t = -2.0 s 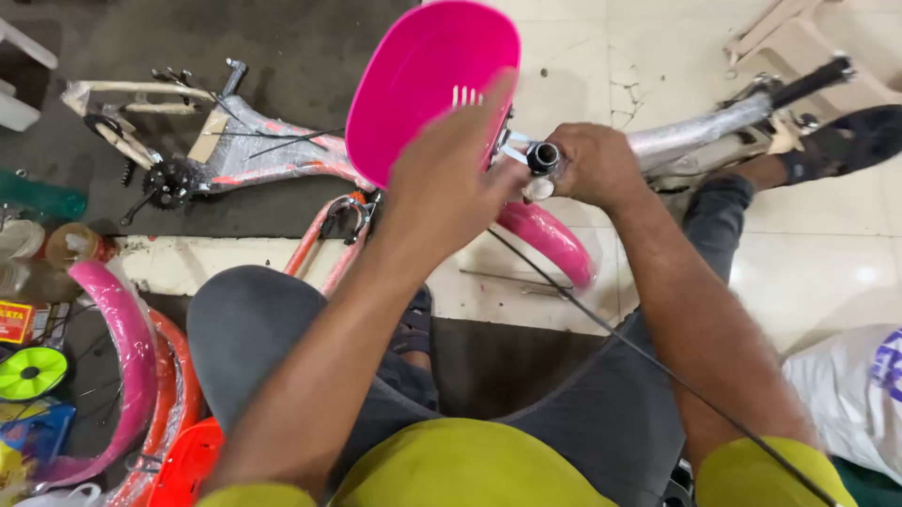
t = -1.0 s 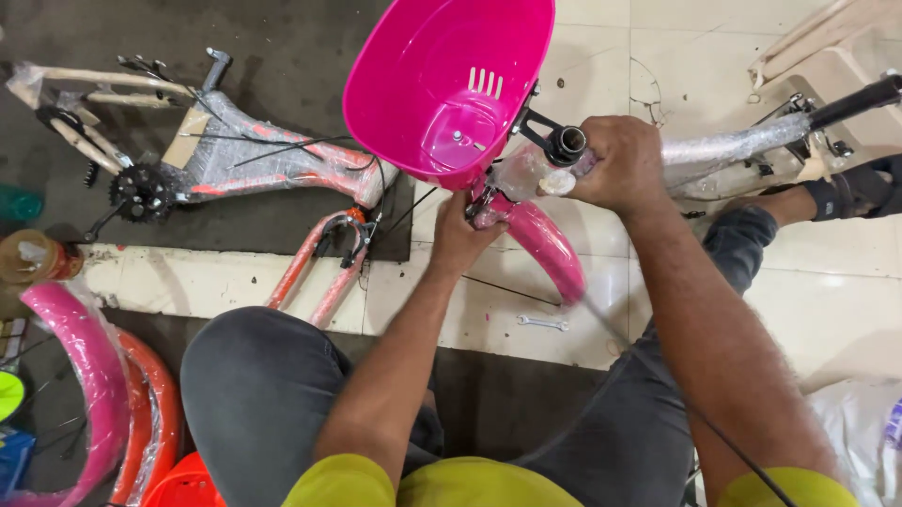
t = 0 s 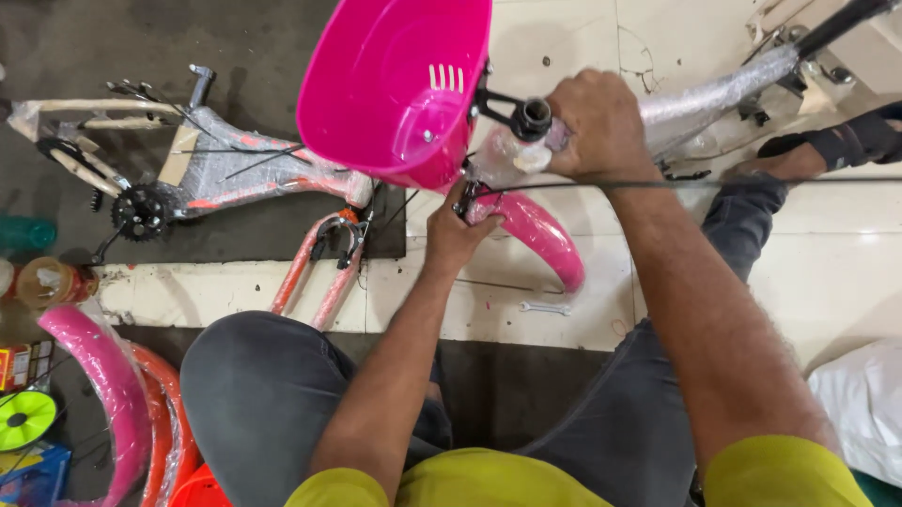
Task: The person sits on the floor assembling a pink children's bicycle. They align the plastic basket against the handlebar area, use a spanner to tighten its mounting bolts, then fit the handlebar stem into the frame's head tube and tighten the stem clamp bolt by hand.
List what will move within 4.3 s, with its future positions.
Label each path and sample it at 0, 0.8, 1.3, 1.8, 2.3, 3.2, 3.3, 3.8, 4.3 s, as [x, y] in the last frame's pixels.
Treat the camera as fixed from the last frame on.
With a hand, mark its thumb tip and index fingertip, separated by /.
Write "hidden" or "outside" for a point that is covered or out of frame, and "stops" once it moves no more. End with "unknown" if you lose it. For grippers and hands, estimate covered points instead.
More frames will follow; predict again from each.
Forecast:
pink children's bicycle frame with basket and mudguard: [524, 152] [532, 154] [531, 178] [530, 169] [527, 155] [527, 133] [526, 132] [524, 118] [518, 110]
left hand: [503, 222]/[470, 176] [504, 223]/[465, 172] [500, 226]/[471, 185] [501, 228]/[472, 184] [503, 226]/[466, 176] [506, 220]/[465, 162] stops
right hand: [516, 147]/[550, 121] [499, 238]/[520, 188] [507, 224]/[518, 190] [501, 200]/[502, 188] [505, 201]/[511, 195] [513, 237]/[524, 181] [521, 233]/[527, 179] [516, 230]/[524, 174] [508, 230]/[520, 175]

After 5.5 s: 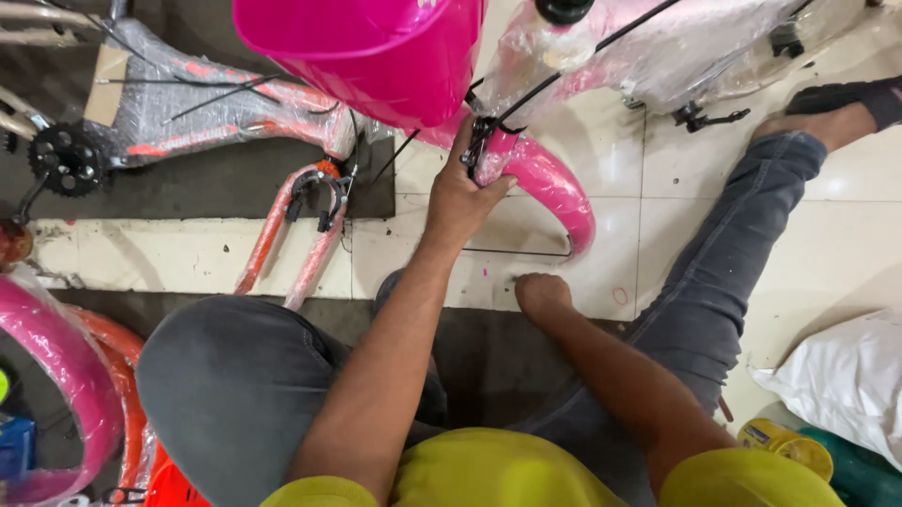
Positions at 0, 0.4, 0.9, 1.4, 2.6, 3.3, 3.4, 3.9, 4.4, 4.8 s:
pink children's bicycle frame with basket and mudguard: [557, 49] [568, 57] [546, 87] [562, 87] [570, 85] [573, 85] stops
small silver spanner: hidden [520, 284] [597, 229] [550, 176] [569, 163] [578, 129] [583, 130] [527, 188] [577, 158] [528, 188]
left hand: [516, 180]/[468, 111] [522, 184]/[475, 112] [518, 194]/[473, 124] [521, 192]/[471, 126] [525, 192]/[478, 118] [524, 192]/[480, 119] [524, 190]/[477, 118] [521, 191]/[478, 124] stops
right hand: [527, 290]/[530, 288] [527, 298]/[527, 293] [583, 234]/[594, 219] [533, 181]/[547, 165] [566, 161]/[568, 152] [575, 125]/[568, 127] [583, 125]/[576, 124] [518, 199]/[521, 187] [576, 154]/[577, 148] [518, 199]/[523, 185]

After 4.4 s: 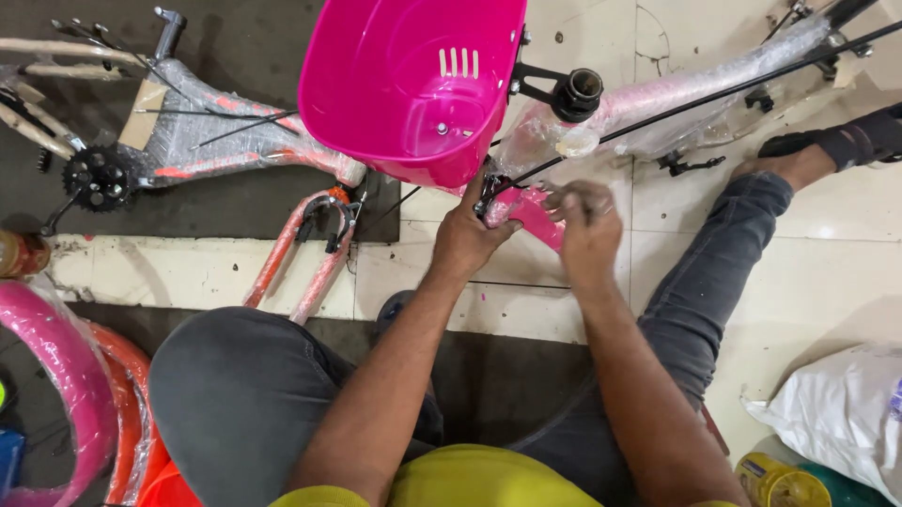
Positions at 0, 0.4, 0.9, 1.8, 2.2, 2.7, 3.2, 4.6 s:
pink children's bicycle frame with basket and mudguard: [569, 135] [569, 137] [570, 132] [573, 135] [573, 127] [581, 123] [575, 123] [518, 109]
small silver spanner: [569, 199] [524, 224] [556, 193] [525, 226] [554, 185] [538, 217] [551, 191] [566, 236]
right hand: [568, 195]/[569, 189] [515, 234]/[521, 221] [549, 195]/[547, 185] [525, 238]/[514, 222] [546, 189]/[543, 185] [528, 229]/[536, 218] [550, 193]/[553, 188] [552, 248]/[569, 236]

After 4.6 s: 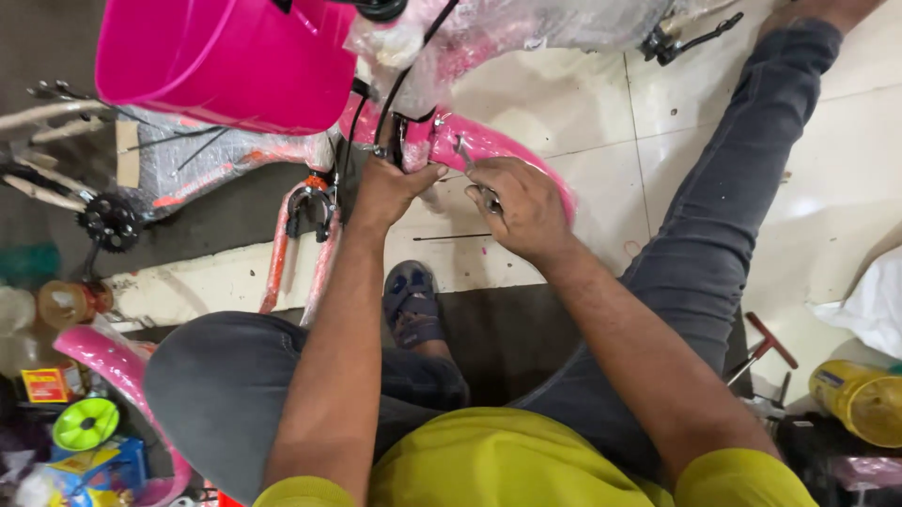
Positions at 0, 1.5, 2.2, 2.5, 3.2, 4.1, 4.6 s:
small silver spanner: [476, 175] [452, 155] [474, 129] [479, 149] [444, 163] stops
right hand: [469, 191]/[476, 174] [453, 186]/[453, 170] [496, 131]/[483, 125] [495, 160]/[490, 157] [455, 173]/[442, 197] [449, 176]/[434, 201] [421, 198]/[433, 207]

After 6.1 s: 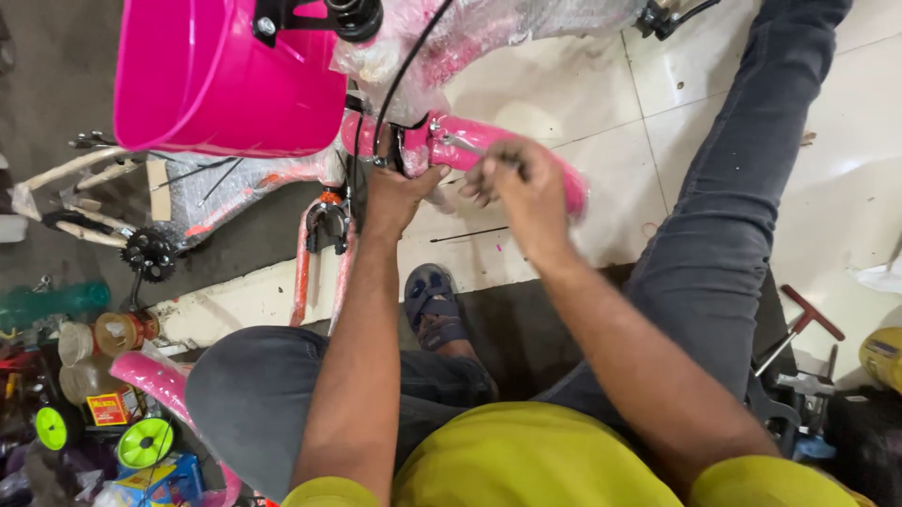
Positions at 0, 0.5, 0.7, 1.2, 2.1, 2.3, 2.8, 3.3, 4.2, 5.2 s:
small silver spanner: [476, 149] [462, 167] [459, 168] [450, 169] [448, 178] [461, 177] [453, 172] [430, 156] [451, 171] [452, 176]
left hand: [447, 169]/[412, 120] [450, 174]/[412, 122] [451, 172]/[404, 125] [450, 176]/[411, 123] [440, 173]/[406, 123] [458, 174]/[425, 123] [453, 175]/[425, 130] [429, 173]/[398, 132] [449, 176]/[415, 127] [449, 178]/[419, 132]
right hand: [491, 161]/[488, 151] [488, 196]/[478, 183] [481, 199]/[466, 190] [467, 193]/[454, 200] [448, 207]/[425, 213] [472, 204]/[451, 204] [463, 182]/[456, 206] [430, 165]/[410, 179] [463, 186]/[453, 202] [464, 192]/[452, 205]

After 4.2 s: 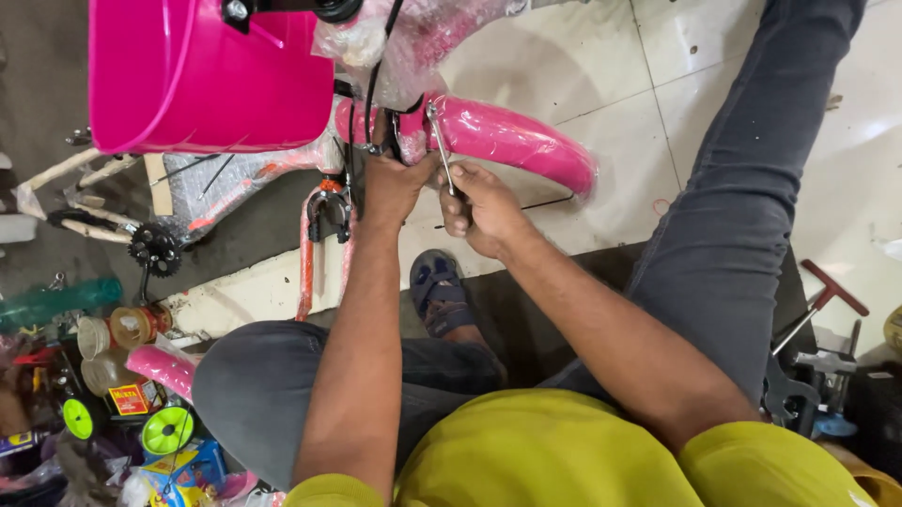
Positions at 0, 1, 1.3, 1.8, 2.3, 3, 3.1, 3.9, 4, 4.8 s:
pink children's bicycle frame with basket and mudguard: [381, 42] [384, 48] [402, 70] [395, 71] [383, 55] [392, 58] [387, 50] [451, 35] [456, 32] [456, 17]
small silver spanner: [441, 149] [443, 154] [448, 156] [449, 154] [446, 146] [444, 153] [440, 147] [462, 142] [461, 145] [451, 132]
left hand: [440, 155]/[402, 105] [441, 156]/[407, 110] [446, 163]/[412, 121] [445, 163]/[415, 125] [445, 156]/[412, 118] [447, 158]/[411, 114] [449, 153]/[417, 119] [455, 149]/[397, 101] stops
right hand: [454, 165]/[445, 182] [455, 171]/[445, 185] [458, 171]/[448, 188] [464, 167]/[455, 182] [462, 158]/[457, 176] [457, 173]/[447, 193] [451, 171]/[442, 188] [470, 166]/[473, 154] [466, 169]/[468, 155] [456, 149]/[465, 142]

